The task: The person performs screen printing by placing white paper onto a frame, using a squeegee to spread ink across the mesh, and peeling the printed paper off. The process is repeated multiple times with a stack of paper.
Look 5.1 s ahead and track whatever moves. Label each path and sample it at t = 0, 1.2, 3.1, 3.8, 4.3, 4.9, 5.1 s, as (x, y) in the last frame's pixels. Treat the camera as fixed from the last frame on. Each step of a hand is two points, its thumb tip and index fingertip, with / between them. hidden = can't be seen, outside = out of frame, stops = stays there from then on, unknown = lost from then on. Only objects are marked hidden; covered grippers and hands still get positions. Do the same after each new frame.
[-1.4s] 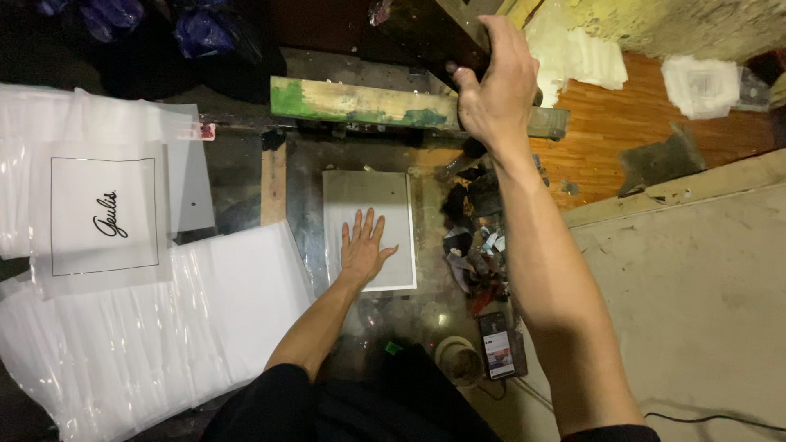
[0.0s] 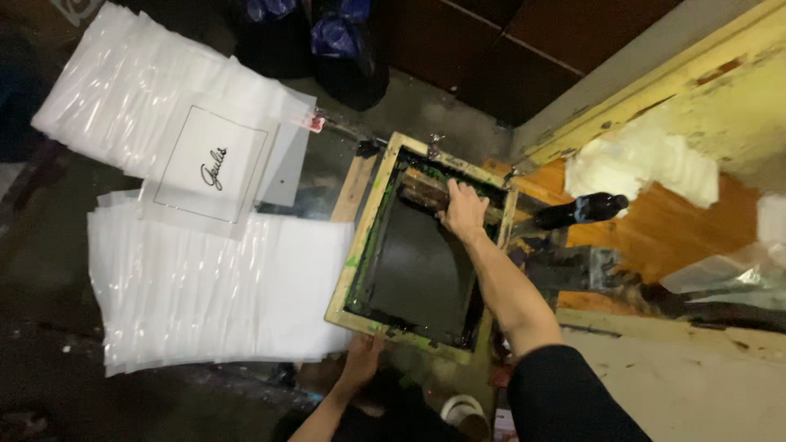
wooden screen printing frame: (424, 248) (419, 251) (510, 142) (513, 172) (524, 160) (427, 243) (420, 248)
wooden squeegee: (450, 196) (440, 214) (589, 91) (594, 139) (595, 136) (443, 259) (451, 187)
translucent white sheet: (307, 289) (307, 289) (292, 286) (422, 257) (422, 258) hidden hidden
left hand: (378, 336)/(378, 337) (380, 333)/(381, 346) (305, 305)/(294, 267) (427, 286)/(428, 255) (427, 288)/(429, 257) (341, 308)/(370, 330) (339, 311)/(361, 323)
right hand: (442, 217)/(450, 194) (434, 231)/(442, 203) (587, 132)/(600, 94) (577, 142)/(612, 126) (586, 128)/(619, 127) (445, 270)/(444, 249) (443, 204)/(455, 173)

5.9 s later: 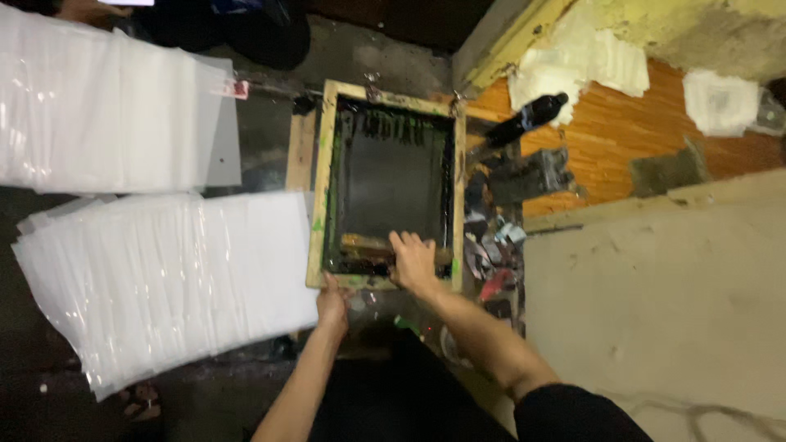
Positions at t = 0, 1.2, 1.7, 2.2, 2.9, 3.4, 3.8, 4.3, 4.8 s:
wooden screen printing frame: (388, 188) (461, 98) (453, 72) (448, 55) (474, 76) (475, 69) (466, 98) (386, 190) (388, 190)
wooden squeegee: (393, 252) (522, 31) outside outside (527, 3) (528, 10) (520, 33) (405, 136) (400, 182)
translucent white sheet: hidden (388, 199) (210, 242) (42, 306) stops
translucent white sheet: (268, 264) (268, 264) (268, 264) (268, 264) (393, 200) (395, 199) (396, 198) hidden hidden
left hand: (328, 270)/(342, 282) (351, 218)/(338, 229) (176, 311)/(180, 316) (222, 280)/(197, 260) (405, 227)/(403, 202) (409, 223)/(407, 198) (414, 221)/(410, 205) (359, 288)/(360, 285) (360, 281)/(363, 285)
right hand: (394, 273)/(394, 242) (523, 75)/(541, 24) unknown

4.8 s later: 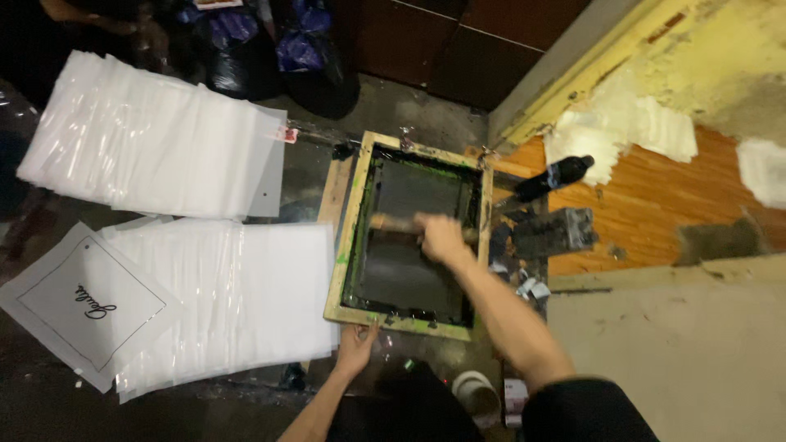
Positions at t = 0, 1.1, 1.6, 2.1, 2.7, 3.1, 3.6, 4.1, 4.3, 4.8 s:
wooden screen printing frame: (411, 236) (407, 235) (417, 229) (467, 182) (439, 130) (468, 124) (489, 139) (492, 143) (481, 144) (478, 143)
wooden squeegee: (422, 230) (422, 208) (428, 282) (518, 131) (509, 57) (530, 50) (527, 72) (534, 86) (528, 84) (525, 86)
translucent white sheet: hidden hidden hidden (411, 247) (283, 263) (120, 288) (120, 288) hidden hidden hidden
translucent white sheet: (286, 292) (286, 292) (286, 292) (286, 292) (286, 292) (286, 292) (290, 286) (381, 261) (399, 247) (409, 246)
left hand: (376, 321)/(379, 325) (376, 326)/(385, 323) (387, 329)/(380, 327) (362, 272)/(356, 276) (234, 317)/(228, 328) (225, 319)/(186, 312) (331, 301)/(323, 274) (416, 278)/(409, 254) (438, 273)/(426, 241) (453, 270)/(437, 236)
right hand: (424, 239)/(420, 230) (429, 217)/(423, 198) (440, 290)/(438, 269) (530, 163)/(538, 126) (537, 104)/(540, 72) (552, 101)/(557, 74) (533, 101)/(558, 63) (532, 109)/(559, 72) (527, 114)/(554, 74) (525, 104)/(550, 75)

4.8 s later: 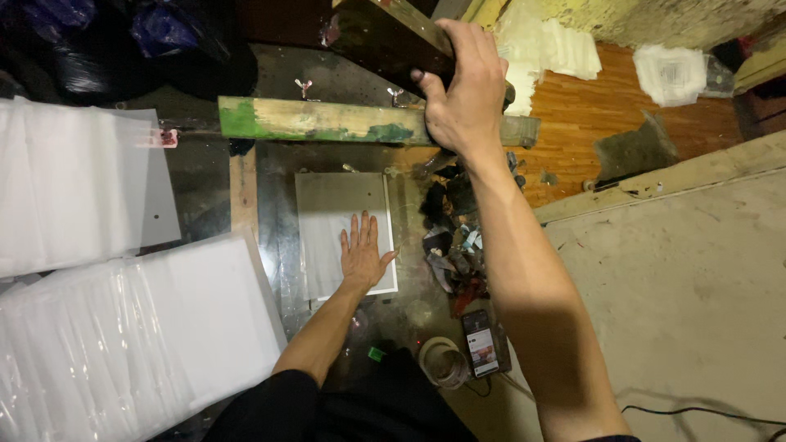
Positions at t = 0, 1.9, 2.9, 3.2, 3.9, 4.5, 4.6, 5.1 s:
wooden screen printing frame: (377, 124) hidden (342, 222) (343, 223) (342, 224) (336, 218) stops
wooden squeegee: (411, 49) hidden (356, 137) (360, 195) (345, 157) (351, 278) (348, 279) (354, 275)
translucent white sheet: (345, 235) (378, 248) hidden hidden hidden hidden hidden hidden
left hand: (396, 249)/(372, 217) (330, 363)/(330, 371) (328, 326)/(323, 321) (327, 325)/(318, 317) (337, 325)/(314, 315) (331, 321)/(312, 309) (322, 318)/(306, 312) (288, 314)/(306, 328)

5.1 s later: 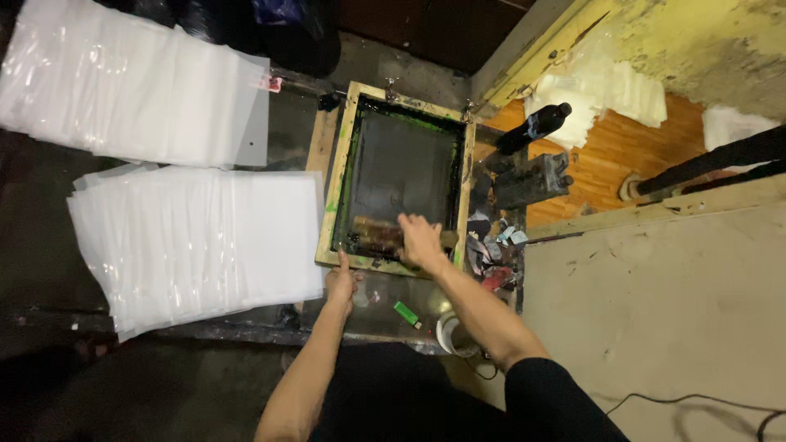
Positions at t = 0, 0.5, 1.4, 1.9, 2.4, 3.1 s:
wooden screen printing frame: (398, 180) (396, 185) (465, 103) (472, 86) (484, 84) (469, 78)
wooden squeegee: (403, 236) (410, 134) (511, 61) (519, 24) (523, 29) (517, 26)
translucent white sheet: hidden hidden (400, 197) (362, 197) (189, 227) hidden
translucent white sheet: (279, 237) (279, 237) (279, 237) (279, 237) (279, 232) (394, 193)
left hand: (341, 252)/(351, 271) (340, 256)/(346, 263) (351, 224)/(345, 233) (318, 241)/(315, 247) (304, 260)/(289, 236) (420, 232)/(416, 204)
right hand: (403, 248)/(402, 222) (411, 155)/(408, 127) (510, 92)/(527, 48) (518, 62)/(542, 17) (521, 56)/(548, 13) (517, 58)/(539, 18)

